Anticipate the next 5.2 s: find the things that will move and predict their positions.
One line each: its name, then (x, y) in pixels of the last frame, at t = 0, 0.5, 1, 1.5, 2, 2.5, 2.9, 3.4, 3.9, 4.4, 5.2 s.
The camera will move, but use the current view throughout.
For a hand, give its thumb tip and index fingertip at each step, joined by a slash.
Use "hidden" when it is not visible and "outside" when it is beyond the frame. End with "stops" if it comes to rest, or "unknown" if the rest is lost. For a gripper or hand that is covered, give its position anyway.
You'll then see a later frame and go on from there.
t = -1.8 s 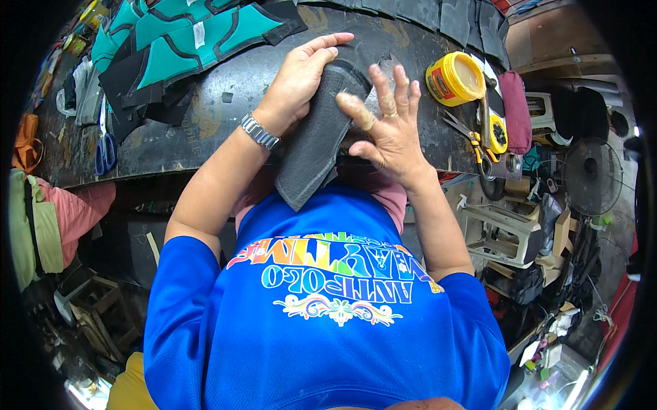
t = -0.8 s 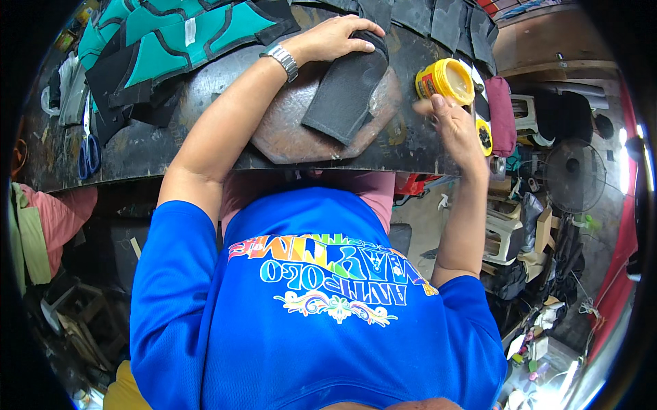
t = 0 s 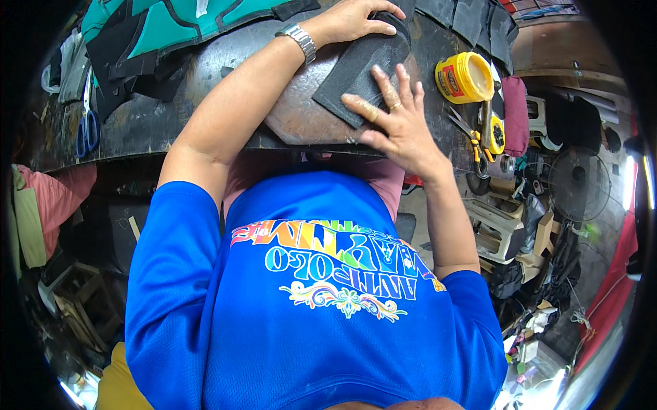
black shoe upper panel: (368, 57) (369, 59) (370, 58) (372, 55) (367, 50) (371, 49) (370, 55) (370, 60) (370, 60) (392, 59) (409, 74)
left hand: (391, 32)/(398, 17) (387, 37)/(395, 13) (381, 37)/(390, 14) (373, 28)/(382, 17) (371, 28)/(382, 18) (371, 27)/(382, 17) (371, 27)/(382, 16) (372, 27)/(381, 15) (375, 19)/(367, 6) (409, 33)/(410, 15) (411, 42)/(422, 32)
right hand: (359, 139)/(350, 101) (399, 111)/(383, 88) (453, 127)/(418, 104) (506, 74)/(506, 76) (352, 104)/(357, 68) (331, 136)/(329, 84) (368, 121)/(340, 96) (380, 127)/(372, 95) (389, 101)/(389, 76) (449, 120)/(441, 94) (469, 110)/(457, 66)

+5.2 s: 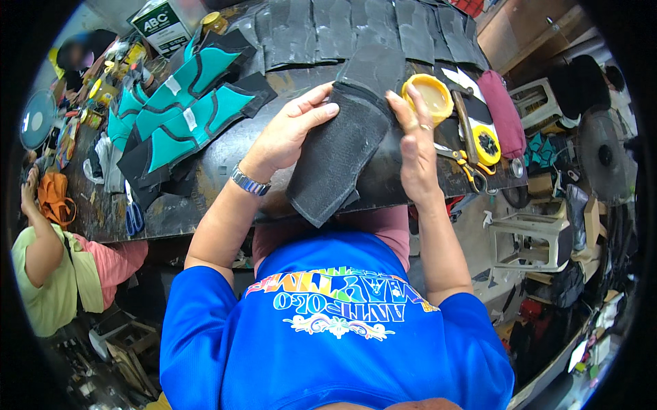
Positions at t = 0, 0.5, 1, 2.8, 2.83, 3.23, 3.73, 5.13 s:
black shoe upper panel: (347, 131) (360, 90) (473, 25) hidden hidden hidden hidden hidden
left hand: (333, 104)/(347, 87) (342, 58)/(349, 31) outside (324, 229)/(339, 218) (312, 234)/(326, 225) (260, 273)/(267, 256) unknown
right hand: (406, 140)/(392, 100) (432, 170)/(423, 127) (427, 167)/(457, 142) (431, 141)/(464, 123) (432, 141)/(464, 122) (428, 142)/(461, 122) (422, 143)/(456, 123) (420, 149)/(456, 127)

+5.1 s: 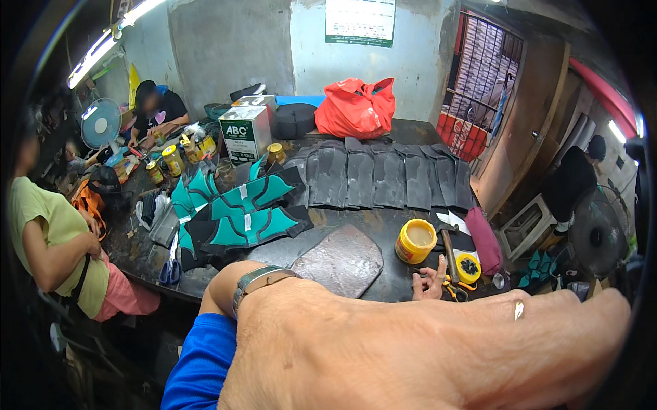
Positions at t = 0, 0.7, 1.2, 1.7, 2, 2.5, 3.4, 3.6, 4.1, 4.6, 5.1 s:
teal and black shoe upper panel: (247, 227) (247, 227) (247, 227) (248, 231) (248, 235) (269, 224) (319, 276) (311, 279) (311, 286) (310, 286) (305, 288)
right hand: (414, 276)/(443, 256) (415, 276)/(444, 256) (426, 232)/(428, 225) (421, 214)/(432, 221) (423, 235)/(445, 244) (362, 261)/(379, 218) (366, 261)/(391, 234) (344, 276)/(376, 235) (397, 263)/(383, 258) (349, 273)/(365, 248) (348, 281)/(359, 249)

